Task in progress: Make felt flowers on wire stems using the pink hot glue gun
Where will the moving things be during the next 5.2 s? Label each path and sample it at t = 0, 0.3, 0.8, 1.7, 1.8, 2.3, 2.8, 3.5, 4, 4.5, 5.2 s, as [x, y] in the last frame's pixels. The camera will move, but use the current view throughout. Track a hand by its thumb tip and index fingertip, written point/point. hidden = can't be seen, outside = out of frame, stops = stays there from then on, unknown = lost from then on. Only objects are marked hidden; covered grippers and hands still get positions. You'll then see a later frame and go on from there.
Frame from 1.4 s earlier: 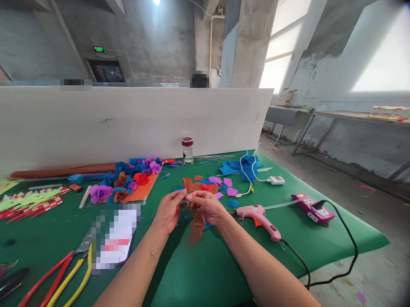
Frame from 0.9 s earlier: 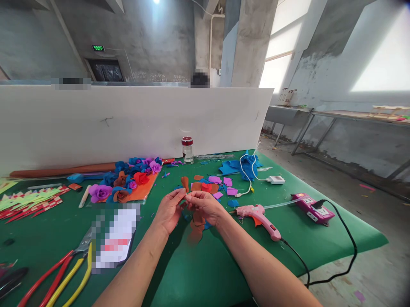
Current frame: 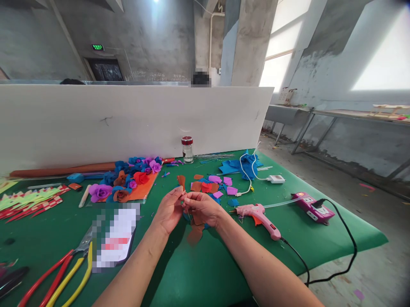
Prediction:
wire stem with rolled brown felt bud: [182, 184] [183, 184] [183, 184] [181, 184] [180, 184] [186, 179] [183, 184] [182, 183] [188, 188] stops
left hand: [184, 188]/[183, 194] [180, 185]/[186, 188] [185, 189]/[187, 188] [186, 190]/[183, 194] [187, 189]/[184, 193] [189, 190]/[187, 186] [188, 189]/[188, 191] [185, 189]/[186, 189] [187, 193]/[191, 191] stops
right hand: [186, 199]/[184, 201] [186, 198]/[184, 201] [185, 199]/[184, 202] [186, 199]/[184, 201] [186, 196]/[183, 201] [187, 192]/[184, 194] [185, 197]/[183, 198] [189, 191]/[186, 189] [199, 181]/[190, 185] [195, 185]/[190, 189] [197, 183]/[192, 184]

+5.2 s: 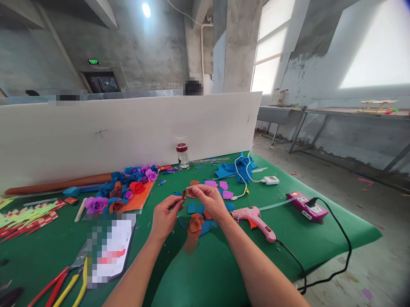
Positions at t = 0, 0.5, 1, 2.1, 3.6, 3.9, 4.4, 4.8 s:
left hand: [184, 201]/[188, 202] [184, 202]/[188, 199] [185, 202]/[189, 201] [187, 203]/[189, 204] [193, 205]/[192, 207] [193, 205]/[191, 206] [191, 204]/[191, 204] [182, 198]/[182, 196]
right hand: [190, 191]/[186, 192] [184, 202]/[181, 201] [184, 202]/[182, 203] [186, 202]/[183, 200] [185, 198]/[188, 200] [186, 197]/[186, 201] [184, 199]/[185, 194] [184, 200]/[188, 195]

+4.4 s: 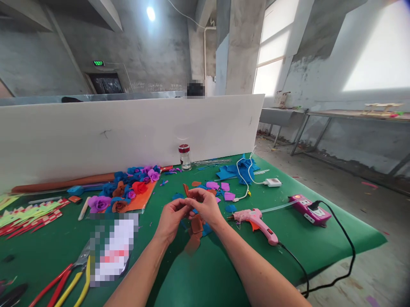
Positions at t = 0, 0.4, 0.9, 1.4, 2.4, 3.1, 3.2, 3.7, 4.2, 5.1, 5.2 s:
wire stem with rolled brown felt bud: [186, 192] [185, 193] [181, 194] [186, 194] [185, 195] [189, 197] [190, 197] [191, 197] [184, 195] [182, 202] [183, 201]
left hand: [194, 204]/[193, 205] [185, 198]/[185, 197] [185, 198]/[184, 198] [189, 200]/[187, 200] [191, 202]/[188, 203] [194, 203]/[191, 206] [194, 204]/[191, 206] [194, 204]/[192, 206] [187, 201]/[187, 199] [184, 203]/[184, 201] [183, 202]/[184, 201]
right hand: [186, 200]/[187, 195] [186, 201]/[190, 196] [188, 200]/[190, 193] [196, 191]/[194, 192] [196, 192]/[193, 191] [194, 195]/[190, 194] [194, 195]/[190, 195] [201, 190]/[197, 190] [195, 192]/[191, 189] [184, 204]/[184, 199] [188, 201]/[185, 196]

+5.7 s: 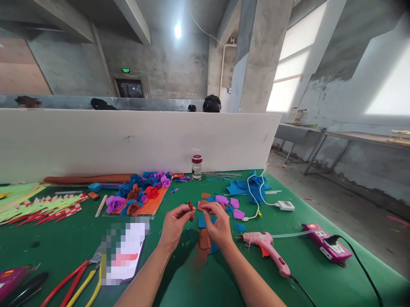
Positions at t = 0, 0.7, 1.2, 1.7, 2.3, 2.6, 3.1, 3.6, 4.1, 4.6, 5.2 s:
wire stem with rolled brown felt bud: [191, 207] [190, 202] [198, 212] [209, 221] [210, 219] [203, 227] hidden hidden hidden hidden hidden
pink hot glue gun: [265, 245] [265, 245] [265, 245] [265, 245] [265, 245] [265, 245] [271, 242] [271, 238] [274, 255] [267, 274] [245, 280]
brown felt petal: hidden hidden hidden [209, 233] [213, 238] [224, 250] [214, 271] [213, 272] [213, 272] [215, 275] [215, 277]
left hand: [195, 211]/[196, 211] [194, 208]/[193, 208] [204, 228]/[203, 227] [202, 234]/[204, 238] [210, 239]/[211, 242] [223, 246]/[218, 242] [215, 263]/[213, 268] [214, 265]/[211, 267] [210, 266]/[211, 264] [210, 268]/[213, 268] [210, 270]/[214, 269]
right hand: [206, 212]/[201, 209] [212, 214]/[211, 218] [238, 224]/[236, 229] [288, 253]/[283, 258] [225, 248]/[225, 243] [227, 254]/[225, 260] [281, 246]/[283, 250] [278, 250]/[279, 250] [278, 262]/[270, 273] [276, 290]/[270, 295] [253, 296]/[249, 303]

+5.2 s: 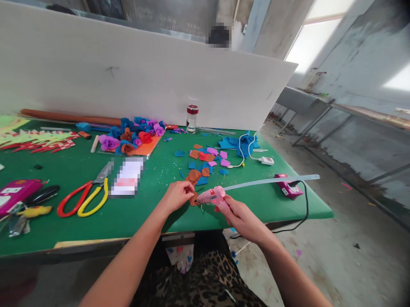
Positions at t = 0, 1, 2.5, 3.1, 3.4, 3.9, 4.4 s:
pink hot glue gun: [216, 198] [213, 197] [218, 196] [219, 195] [221, 194] [231, 192] [239, 185]
right hand: [219, 205]/[216, 210] [217, 205]/[217, 211] [222, 203]/[217, 203] [223, 202]/[219, 202] [224, 201]/[222, 206] [235, 193]/[227, 199] [240, 191]/[240, 193]

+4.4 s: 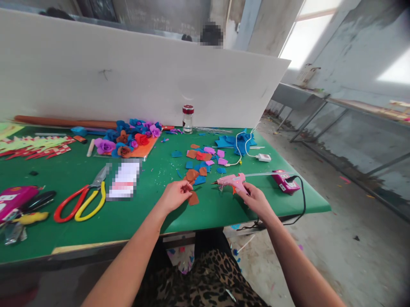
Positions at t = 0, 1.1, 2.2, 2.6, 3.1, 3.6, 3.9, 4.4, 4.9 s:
wire stem with rolled brown felt bud: hidden [175, 137] [180, 144] [180, 146] [180, 144] [181, 147] stops
brown felt petal: [193, 199] [177, 157] [192, 146] [192, 147] [192, 146] [187, 147] stops
left hand: [191, 194]/[193, 192] [176, 151]/[176, 147] [183, 153]/[181, 154] [183, 154]/[180, 155] [184, 156]/[182, 157] [186, 156]/[183, 158] [186, 157]/[183, 159] stops
right hand: [237, 189]/[238, 191] [179, 153]/[177, 155] [195, 145]/[191, 148] [196, 146]/[193, 148] [195, 146]/[191, 147] [192, 147]/[188, 150] [192, 147]/[187, 151] stops

